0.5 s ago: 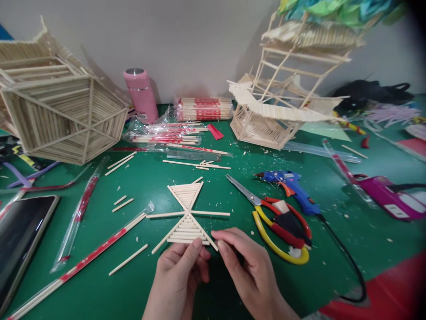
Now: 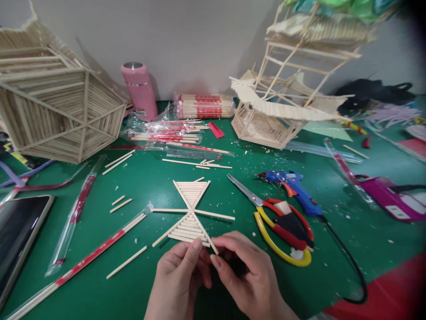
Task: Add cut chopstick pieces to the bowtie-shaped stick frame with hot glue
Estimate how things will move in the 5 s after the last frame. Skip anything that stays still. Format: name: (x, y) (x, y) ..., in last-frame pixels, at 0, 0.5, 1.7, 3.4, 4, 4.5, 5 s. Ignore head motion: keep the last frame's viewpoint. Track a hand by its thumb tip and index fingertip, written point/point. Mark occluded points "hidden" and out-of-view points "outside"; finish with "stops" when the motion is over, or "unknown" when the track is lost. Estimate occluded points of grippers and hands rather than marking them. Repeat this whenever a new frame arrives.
bowtie-shaped stick frame: (191, 211) (195, 213) (193, 219) stops
cut chopstick piece: (188, 240) (201, 243) (205, 248) (202, 248) (214, 243) stops
left hand: (205, 237)/(209, 256) (191, 268)/(190, 264) (187, 256)/(197, 240) (202, 279)/(209, 274) (209, 253)/(212, 250) (206, 253)/(214, 245) (198, 250)/(211, 249)
right hand: (217, 255)/(211, 247) (230, 246)/(222, 240) (226, 244)/(222, 243) (226, 244)/(221, 240) (273, 243)/(267, 236) (307, 199)/(309, 193) (288, 236)/(281, 205)

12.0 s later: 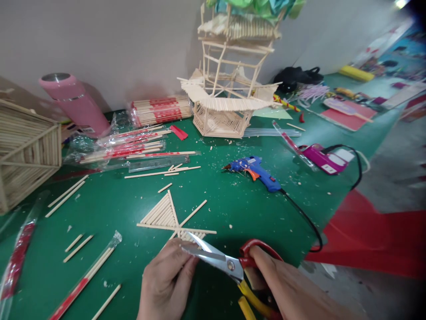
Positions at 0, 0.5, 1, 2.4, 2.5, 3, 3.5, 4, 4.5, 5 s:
bowtie-shaped stick frame: (178, 228) (178, 228) (178, 228) (178, 228) (178, 228) (180, 232) (179, 231) (181, 231) (167, 239) (167, 240)
red and yellow scissors: hidden (244, 274) (245, 275) (261, 225) (260, 215) (257, 204) (261, 205) stops
cut chopstick piece: hidden hidden hidden (205, 256) (208, 256) (213, 253) (197, 263) (189, 265) (174, 275) (179, 270)
left hand: (193, 255)/(206, 249) (195, 256)/(209, 248) (196, 257)/(210, 247) (203, 260)/(212, 256) (204, 259)/(211, 255) (208, 258)/(216, 249) (182, 290)/(179, 276) (168, 291)/(168, 299) (159, 296)/(159, 288) (158, 297)/(162, 287)

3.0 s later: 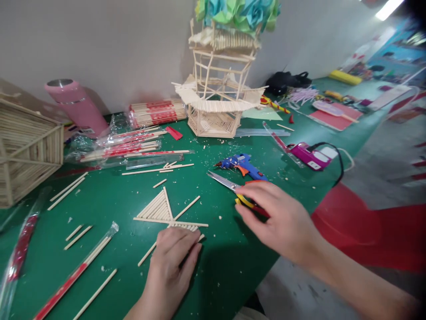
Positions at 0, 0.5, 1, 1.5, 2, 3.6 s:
bowtie-shaped stick frame: (172, 221) (173, 222) (174, 222) (161, 229) stops
cut chopstick piece: (201, 237) (187, 249) (180, 251) (166, 260) (171, 255) (184, 251)
left hand: (197, 242)/(204, 234) (173, 273)/(171, 260) (160, 273)/(160, 279) (152, 278)/(153, 270) (151, 277)/(155, 271) (173, 260)/(182, 261)
right hand: (240, 205)/(234, 193) (203, 240)/(202, 245) (195, 241)/(197, 248) (187, 245)/(185, 253) (192, 241)/(190, 237) (221, 221)/(214, 215)

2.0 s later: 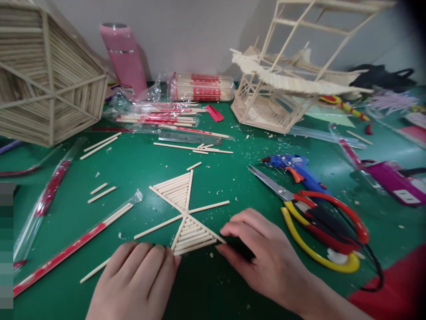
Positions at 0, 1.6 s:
cut chopstick piece: (195, 247) (212, 249)
left hand: (171, 265)/(173, 259) (199, 255)/(206, 260)
right hand: (224, 241)/(221, 234) (271, 229)/(264, 219)

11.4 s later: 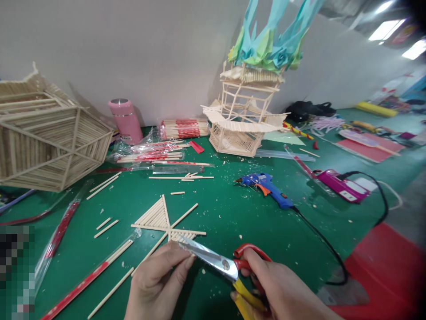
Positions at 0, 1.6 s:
red and yellow scissors: (241, 276) (249, 223)
left hand: (190, 262)/(199, 258) (150, 279)/(163, 260)
right hand: (250, 298)/(234, 264) (275, 196)/(279, 198)

